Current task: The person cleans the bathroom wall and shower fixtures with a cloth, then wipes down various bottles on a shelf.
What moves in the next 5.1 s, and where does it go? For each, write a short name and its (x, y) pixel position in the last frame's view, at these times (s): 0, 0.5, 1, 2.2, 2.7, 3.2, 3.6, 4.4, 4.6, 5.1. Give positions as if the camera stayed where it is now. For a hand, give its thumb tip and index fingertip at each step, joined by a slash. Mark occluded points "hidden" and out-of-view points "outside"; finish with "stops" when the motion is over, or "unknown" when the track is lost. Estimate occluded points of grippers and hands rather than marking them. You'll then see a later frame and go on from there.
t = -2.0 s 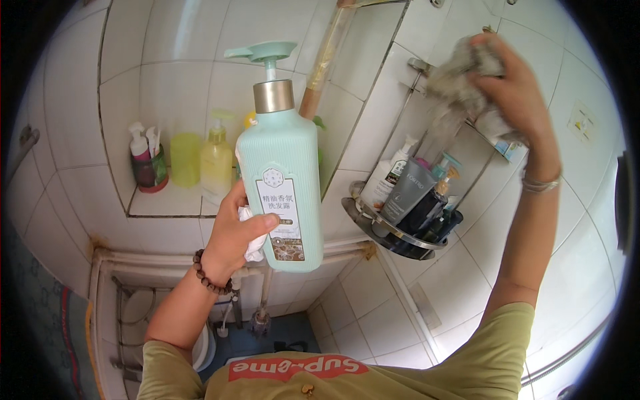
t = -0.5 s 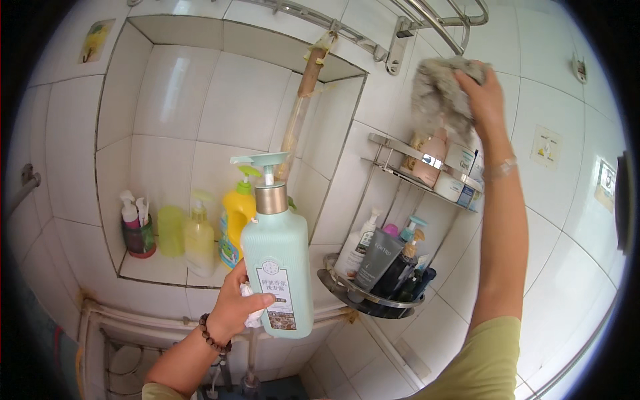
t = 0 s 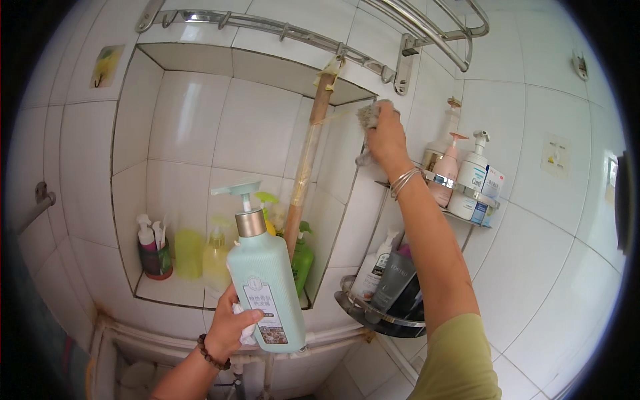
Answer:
mint green pump bottle: (265, 285) (248, 280) (250, 261) (294, 264) (297, 265) (293, 264) (291, 289) (270, 302) (271, 302) (266, 303)
gray cleaning cloth: (369, 125) (412, 106) (420, 67) (521, 66) (464, 80) (469, 107) (491, 98) (456, 133) (468, 117) (470, 121)
crumpled white tissue: (245, 328) (235, 326) (243, 308) (284, 310) (293, 309) (288, 310) (283, 335) (264, 348) stops
left hand: (262, 312)/(259, 280) (248, 308)/(238, 274) (254, 290)/(244, 262) (292, 289)/(281, 262) (301, 291)/(287, 259) (294, 290)/(283, 260) (291, 318)/(285, 285) (270, 332)/(264, 298) (271, 332)/(264, 300) (264, 330)/(259, 299)
right hand: (371, 125)/(381, 107) (423, 84)/(437, 87) (427, 51)/(428, 47) (496, 66)/(502, 52) (458, 87)/(455, 69) (468, 98)/(459, 85) (497, 64)/(501, 66) (442, 132)/(439, 122) (455, 92)/(458, 79) (454, 100)/(459, 87)

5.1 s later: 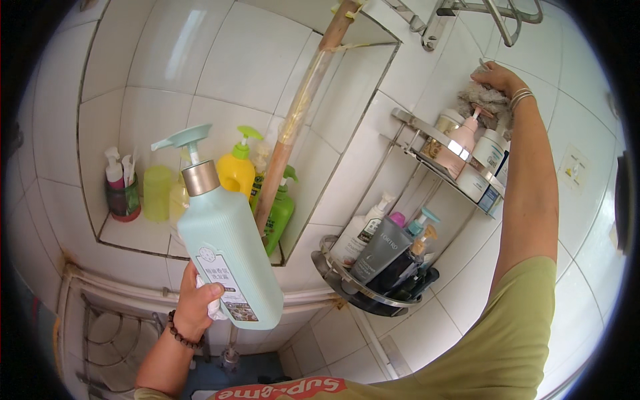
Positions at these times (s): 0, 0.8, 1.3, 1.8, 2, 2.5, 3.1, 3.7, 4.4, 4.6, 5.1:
mint green pump bottle: (229, 253) (230, 260) (213, 272) (194, 284) (192, 285) (196, 292) (185, 288) (256, 224) (504, 106) (481, 103) (438, 107)
gray cleaning cloth: (485, 103) (505, 78) (484, 161) (379, 222) (380, 224) (359, 229) (370, 245) (360, 263) (391, 329) (404, 328) (405, 327)
crumpled white tissue: (215, 306) (214, 315) (197, 325) (183, 332) (183, 334) (184, 339) (174, 336) (211, 282) (468, 93) (452, 95) (414, 92)
left hand: (221, 284)/(224, 248) (220, 292)/(224, 252) (207, 306)/(211, 266) (188, 313)/(196, 276) (187, 313)/(193, 278) (189, 321)/(197, 284) (177, 316)/(184, 279) (242, 268)/(249, 204) (492, 116)/(492, 63) (471, 117)/(464, 65) (424, 103)/(416, 80)
right hand: (472, 76)/(479, 68) (522, 24)/(525, 25) (507, 105)/(520, 87) (409, 176)/(412, 148) (415, 168)/(418, 145) (398, 172)/(394, 147) (410, 188)/(410, 168) (387, 235)/(386, 219) (413, 320)/(407, 308) (425, 313)/(422, 300) (427, 312)/(423, 297)

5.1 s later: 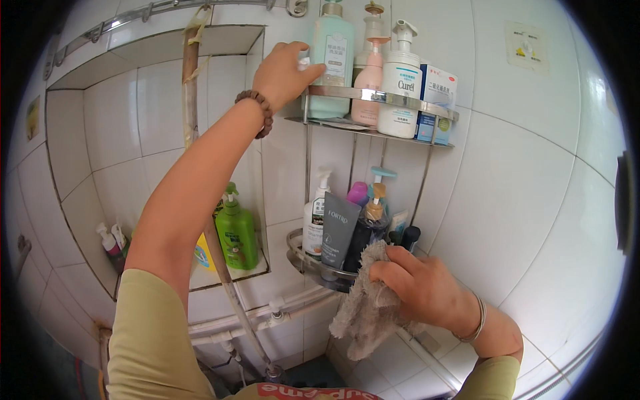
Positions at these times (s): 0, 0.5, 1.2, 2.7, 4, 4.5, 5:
mint green pump bottle: (331, 62) (319, 112) stops
gray cleaning cloth: (367, 305) (374, 296) (466, 255) (304, 312) (361, 351) (358, 322) (336, 315)
crumpled white tissue: (303, 62) (379, 110) (321, 219) (227, 387) (236, 387) (236, 393) (246, 394)
left hand: (316, 66)/(303, 49) (390, 109)/(407, 96) (333, 214)/(348, 199) (232, 377)/(235, 375) (240, 374)/(244, 373) (238, 380)/(242, 380) (248, 382)/(252, 382)
right hand: (393, 282)/(375, 267) (402, 266)/(392, 237) (485, 207)/(497, 194) (310, 286)/(316, 264) (379, 308)/(393, 295) (361, 299)/(366, 279) (341, 296)/(347, 277)

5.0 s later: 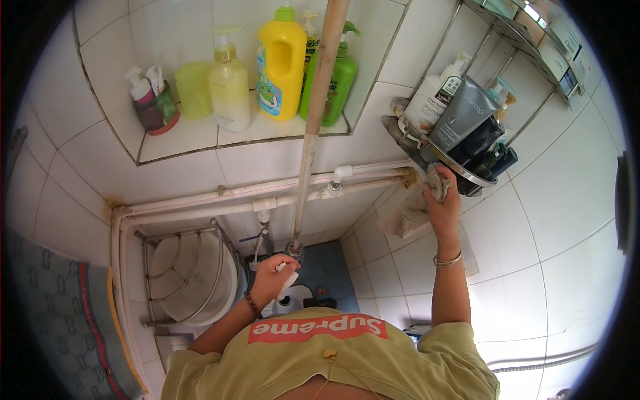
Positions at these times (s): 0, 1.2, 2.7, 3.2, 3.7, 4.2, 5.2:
gray cleaning cloth: (415, 203) (375, 166) (389, 236) (409, 258) (418, 261) (413, 250) (426, 251)
crumpled white tissue: (287, 278) (352, 168) (368, 222) (421, 100) (450, 103) (432, 34) hidden
gray squeeze tube: (462, 114) (462, 114) (462, 114) (462, 114) (459, 120) (442, 87) (417, 92)
white pump bottle with green label: (434, 99) (434, 99) (434, 99) (434, 99) (434, 99) (434, 99) (454, 92)
left hand: (292, 263)/(295, 263) (372, 139)/(379, 112) (391, 213)/(403, 202) (443, 83)/(443, 67) (472, 97)/(473, 86) (459, 10)/(446, 13) (469, 50)/(460, 51)
right hand: (426, 184)/(439, 167) (390, 260)/(389, 232) (413, 222)/(394, 207) (432, 254)/(421, 235) (438, 258)/(430, 242) (433, 248)/(421, 231) (444, 252)/(433, 233)

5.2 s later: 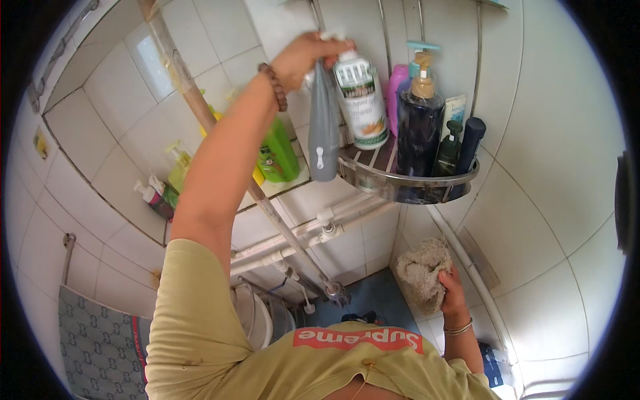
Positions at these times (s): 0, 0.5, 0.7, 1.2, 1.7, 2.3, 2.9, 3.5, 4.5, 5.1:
gray cleaning cloth: (423, 274) (403, 243) (375, 164) (391, 153) (372, 160) (381, 166) (391, 154) (359, 164) (371, 133) (353, 92)
gray squeeze tube: (323, 122) (223, 211) (216, 277) (228, 313) (236, 312) (243, 321) (246, 319) (249, 318) (251, 319) (256, 319)
white pump bottle with green label: (360, 98) (252, 169) (251, 248) (258, 283) (263, 281) (269, 289) (271, 288) (272, 286) (273, 288) (277, 287)
left hand: (351, 42)/(353, 48) (228, 121)/(240, 115) (217, 235)/(226, 226) (228, 284)/(231, 276) (233, 282)/(236, 274) (240, 290)/(242, 282) unknown
right hand: (442, 271)/(432, 251) (425, 258)/(425, 211) (411, 134)/(409, 97) (385, 129)/(396, 124) (362, 139)/(370, 136) (381, 144)/(373, 143) (395, 132)/(398, 129) (360, 143)/(353, 146) (376, 104)/(381, 91) (360, 47)/(374, 41)

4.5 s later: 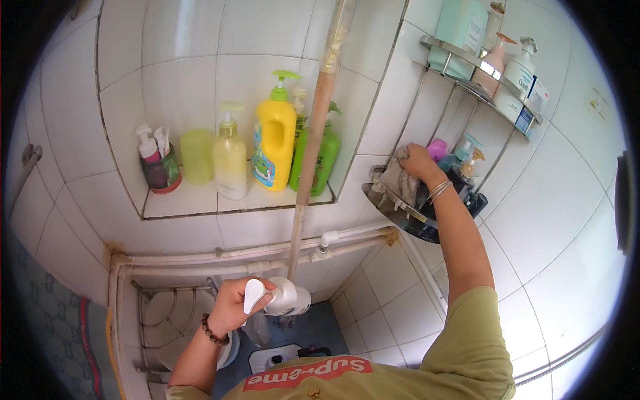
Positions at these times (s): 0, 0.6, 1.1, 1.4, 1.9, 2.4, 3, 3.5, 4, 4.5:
gray cleaning cloth: (399, 180) (406, 145) (410, 195) (401, 206) (396, 207) (409, 218) stops
gray squeeze tube: (257, 329) (262, 330) (263, 334) (265, 334) (263, 333) (257, 335) (263, 334) (262, 336) (260, 341) (267, 340)
white pump bottle with green label: (284, 297) (288, 297) (292, 303) (293, 302) (289, 302) (279, 302) (288, 301) (286, 303) (283, 308) (292, 308)
bright pink bottle: (436, 151) (436, 151) (436, 151) (436, 151) (436, 151) (424, 165) (412, 184) (402, 185) (395, 159) (390, 161)
left hand: (271, 295)/(271, 289) (277, 296)/(276, 290) (279, 299)/(279, 293) (278, 301)/(278, 294) (275, 301)/(275, 294) (267, 302)/(266, 296) (272, 301)/(271, 295) (271, 302)/(270, 295) (268, 307)/(267, 301) (277, 307)/(277, 301)
right hand: (404, 159)/(410, 149) (420, 114)/(427, 113) (419, 179)/(425, 170) (398, 189)/(403, 187) (397, 188)/(393, 188) (435, 146)/(441, 140) (423, 150)/(424, 146) (406, 195)/(395, 180) (413, 150)/(403, 139) (437, 124)/(432, 115)

